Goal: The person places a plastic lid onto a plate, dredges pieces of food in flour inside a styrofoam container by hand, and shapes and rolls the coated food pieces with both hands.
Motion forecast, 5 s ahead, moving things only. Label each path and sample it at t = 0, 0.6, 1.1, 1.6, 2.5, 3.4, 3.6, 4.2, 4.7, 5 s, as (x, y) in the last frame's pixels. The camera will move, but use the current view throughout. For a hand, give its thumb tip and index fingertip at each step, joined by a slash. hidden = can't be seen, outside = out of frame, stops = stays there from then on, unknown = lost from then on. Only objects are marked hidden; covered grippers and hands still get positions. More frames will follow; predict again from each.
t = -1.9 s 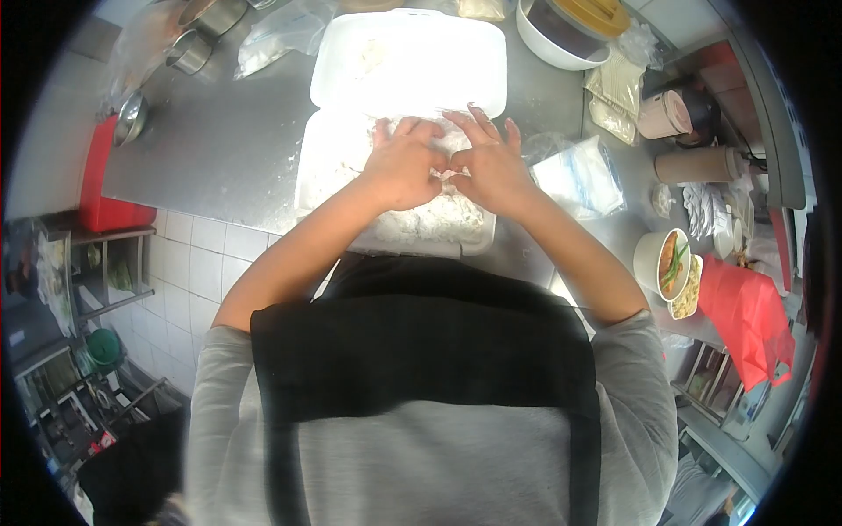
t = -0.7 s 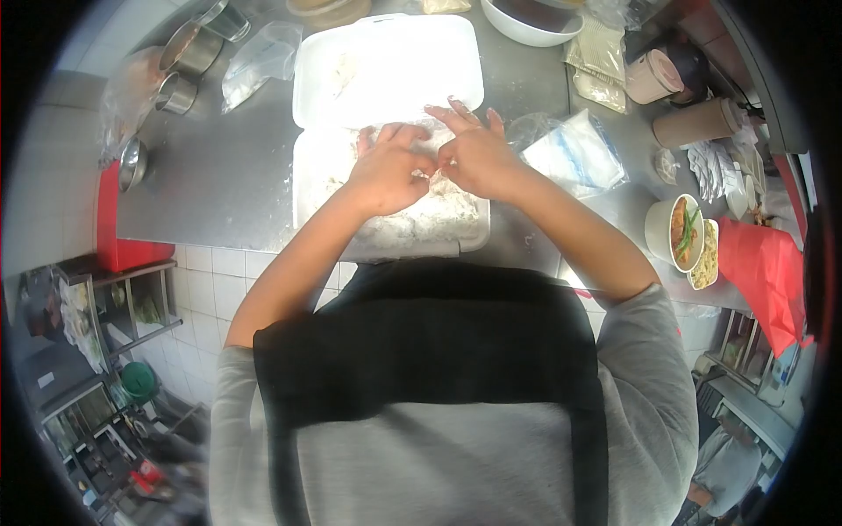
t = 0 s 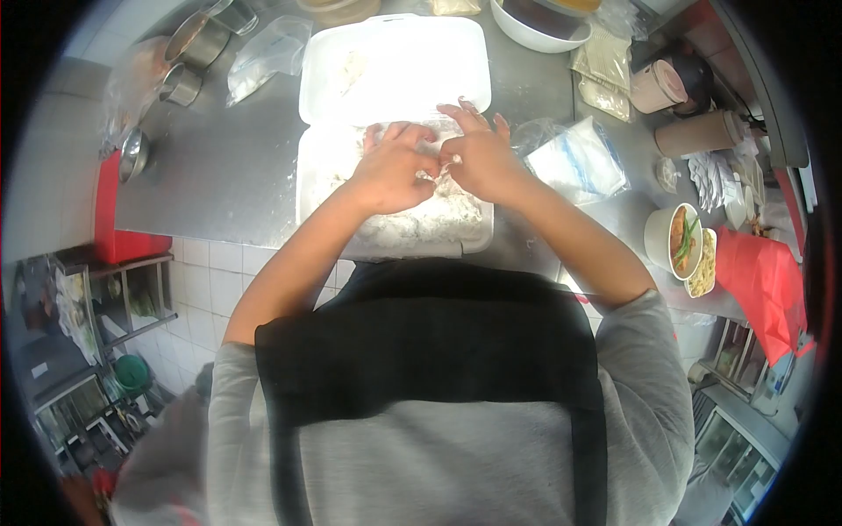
flour-coated piece of meat: (442, 176) (440, 182) (444, 180) (456, 170) (462, 176) (462, 177) (459, 181) (458, 195) stops
left hand: (425, 188)/(427, 183) (432, 190)/(436, 185) (426, 189)/(431, 186) (443, 178)/(438, 172) (437, 195)/(466, 196) (427, 187)/(463, 180) (445, 167)/(479, 161) (435, 190)/(458, 184) (454, 193)/(454, 189) (449, 193)/(457, 185)
right hand: (456, 171)/(451, 170) (449, 186)/(450, 184) (453, 167)/(452, 168) (476, 193)/(472, 191) (472, 170)/(464, 140) (484, 163)/(470, 156) (505, 164)/(499, 150) (465, 217)/(470, 190) (463, 222)/(468, 198) (467, 217)/(475, 189)

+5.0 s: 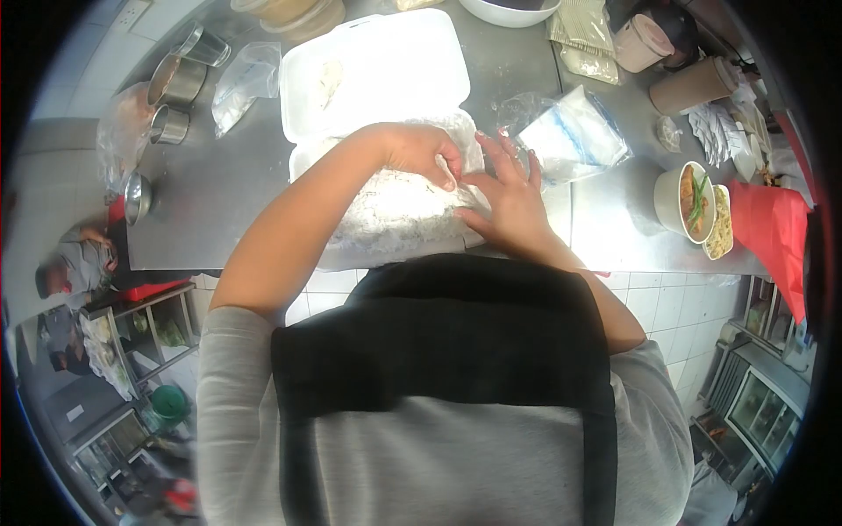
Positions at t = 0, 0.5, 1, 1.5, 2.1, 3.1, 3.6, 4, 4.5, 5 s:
flour-coated piece of meat: (454, 184) (429, 160) (423, 168) (443, 187) (445, 190) (439, 189) (435, 190) stops
left hand: (442, 189)/(450, 180) (410, 161)/(434, 143) (405, 197)/(414, 188) (439, 217)/(444, 193) (431, 218)/(447, 211) (430, 218)/(444, 212) (431, 222)/(442, 216) (432, 226)/(433, 221) (443, 239)/(446, 210) (438, 242)/(442, 216)
right hand: (464, 211)/(468, 181) (463, 178)/(446, 175) (466, 178)/(445, 178) (462, 202)/(452, 186) (460, 206)/(453, 191) (458, 195)/(452, 186) (456, 194)/(451, 187) (456, 194)/(448, 189) (453, 189)/(431, 181) (451, 186)/(437, 177)

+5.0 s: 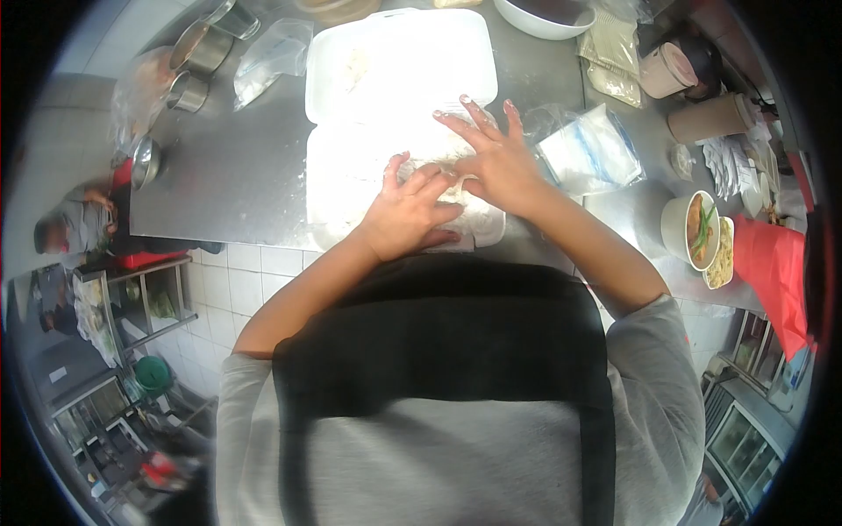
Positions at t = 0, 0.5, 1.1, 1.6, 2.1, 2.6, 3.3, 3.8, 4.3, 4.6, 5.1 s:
flour-coated piece of meat: (453, 188) (436, 185) (408, 196) (421, 198) (420, 199) (419, 201) (430, 184) (462, 168) (464, 164) (460, 157) (459, 126)
left hand: (449, 239)/(456, 213) (417, 224)/(412, 202) (377, 219)/(366, 200) (424, 221)/(403, 176) (421, 217)/(403, 170) (418, 216)/(402, 173) (413, 180)/(429, 156) (438, 168)/(451, 160) (442, 157)/(469, 150) (439, 160)/(457, 146) (445, 137)/(453, 125)
right hand: (469, 184)/(455, 174) (472, 192)/(465, 184) (474, 221)/(479, 213) (447, 214)/(446, 182) (442, 203)/(442, 176) (437, 193)/(440, 172) (447, 214)/(440, 193) (479, 203)/(480, 179) (476, 185)/(478, 157) (474, 180)/(474, 154) (476, 143)/(469, 118)

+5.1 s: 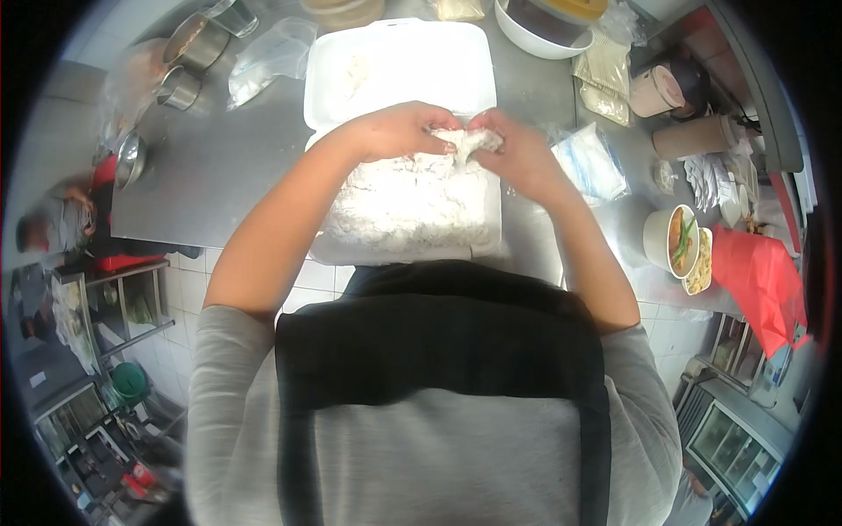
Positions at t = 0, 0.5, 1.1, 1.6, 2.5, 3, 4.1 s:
flour-coated piece of meat: (466, 142) (436, 158) (431, 173) (424, 161) (404, 164) (400, 165) (404, 171)
left hand: (451, 151)/(456, 139) (431, 140)/(436, 143) (429, 154)/(435, 154) (424, 192)/(426, 146) (398, 143)/(396, 147) (403, 159)/(399, 151) (408, 177)/(405, 153)
right hand: (479, 159)/(473, 134) (450, 154)/(446, 134) (445, 163)/(444, 149) (447, 179)/(433, 140) (410, 166)/(406, 159) (414, 181)/(406, 153) (420, 170)/(413, 154)

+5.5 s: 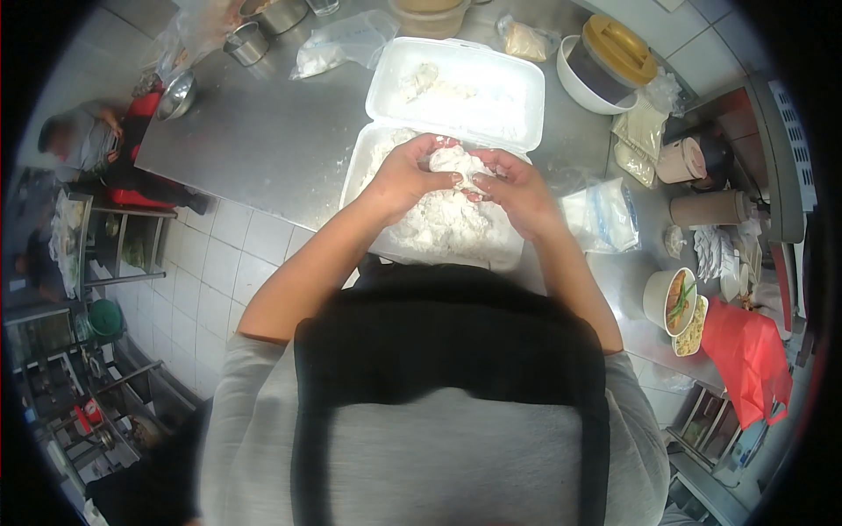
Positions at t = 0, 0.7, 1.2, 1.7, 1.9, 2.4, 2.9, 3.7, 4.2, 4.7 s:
flour-coated piece of meat: (458, 167) (482, 108) (483, 114) (481, 118) (483, 116) (485, 114) (490, 117) (480, 111) stops
left hand: (458, 179)/(459, 145) (459, 115)/(473, 93) (472, 125)/(474, 104) (468, 115)/(471, 104) (451, 106)/(467, 94) (438, 100)/(463, 91) (454, 111)/(457, 91) (464, 117)/(465, 98) (468, 116)/(470, 98) (468, 120)/(476, 101)
right hand: (475, 179)/(467, 157) (497, 115)/(488, 97) (488, 127)/(490, 110) (492, 119)/(490, 104) (508, 94)/(497, 82) (516, 105)/(492, 90) (513, 106)/(504, 97) (488, 121)/(487, 100) (480, 114)/(482, 98) (487, 124)/(488, 101)

